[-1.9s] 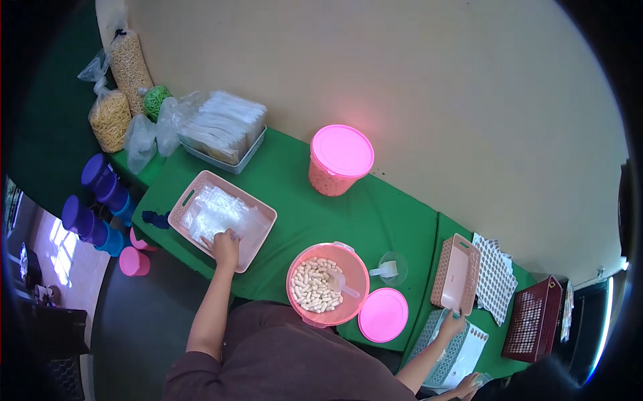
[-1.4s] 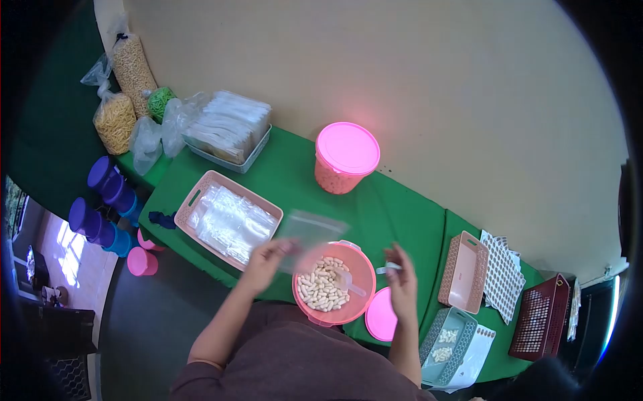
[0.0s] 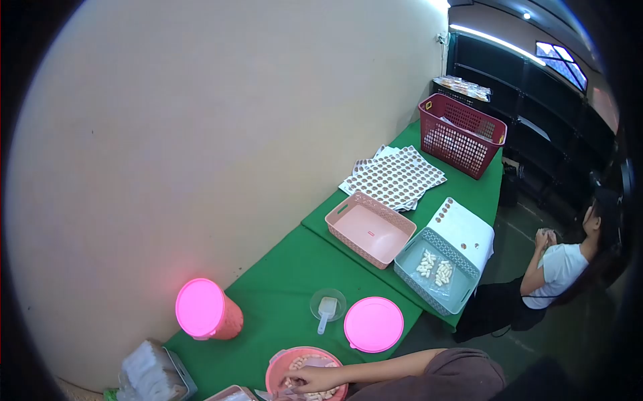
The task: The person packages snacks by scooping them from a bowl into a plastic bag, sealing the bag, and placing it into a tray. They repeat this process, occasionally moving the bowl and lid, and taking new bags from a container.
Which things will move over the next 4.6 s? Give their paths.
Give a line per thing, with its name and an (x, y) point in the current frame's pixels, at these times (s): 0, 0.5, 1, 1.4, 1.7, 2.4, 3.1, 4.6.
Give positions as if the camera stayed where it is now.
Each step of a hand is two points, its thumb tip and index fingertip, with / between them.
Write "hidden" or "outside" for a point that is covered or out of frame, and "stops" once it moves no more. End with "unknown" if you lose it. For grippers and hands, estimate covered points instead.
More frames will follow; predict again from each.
clear plastic zip bag: (287, 391) (285, 392) outside outside outside outside outside outside
open pink bucket of snacks: (306, 375) (306, 375) (306, 375) (306, 375) (306, 375) (306, 375) (306, 375) (328, 377)
left hand: (296, 396)/(286, 393) (294, 398)/(269, 391) outside outside outside outside outside outside/(267, 394)
right hand: (291, 391)/(283, 384) outside/(279, 393) outside/(266, 394) (293, 387)/(285, 381) (296, 396)/outside outside/(282, 396) (316, 374)/(308, 363) (328, 388)/(327, 375)

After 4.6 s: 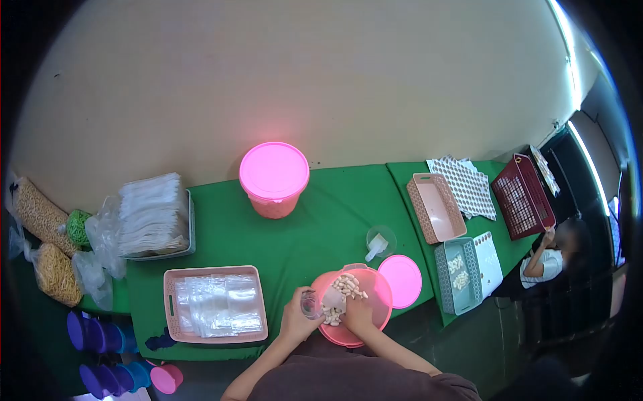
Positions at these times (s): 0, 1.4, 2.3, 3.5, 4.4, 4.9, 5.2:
clear plastic zip bag: (312, 304) (299, 307) (267, 318) (328, 294) (315, 294) (326, 295) (320, 299)
clear plastic scoop: (337, 300) (320, 296) (337, 288) (347, 283) hidden hidden hidden
open pink bucket of snacks: (353, 305) (325, 306) (317, 293) stops
left hand: (326, 314)/(311, 292) (314, 314)/(303, 292) (289, 311)/(257, 300) (332, 310)/(325, 278) (329, 305)/(300, 275) (327, 301)/(316, 278) (325, 301)/(320, 287)
right hand: (343, 316)/(350, 303) (310, 311)/(305, 312) (360, 291)/(355, 290) (352, 289)/(349, 273) (335, 304)/(332, 293) (347, 278)/(342, 278) (334, 290)/(330, 283)

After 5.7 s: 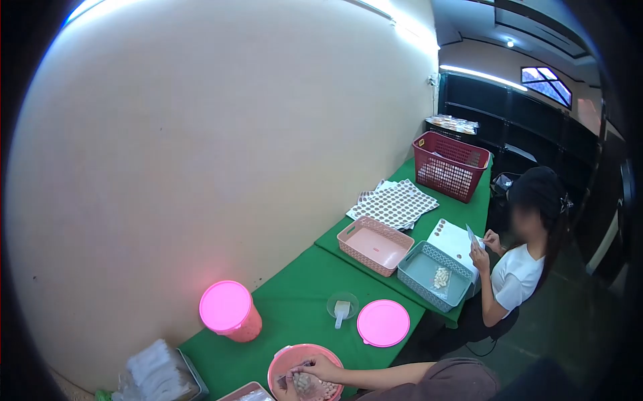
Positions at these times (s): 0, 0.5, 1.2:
right hand: (297, 369)/(293, 367) (293, 374)/(287, 370) (301, 364)/(292, 353)

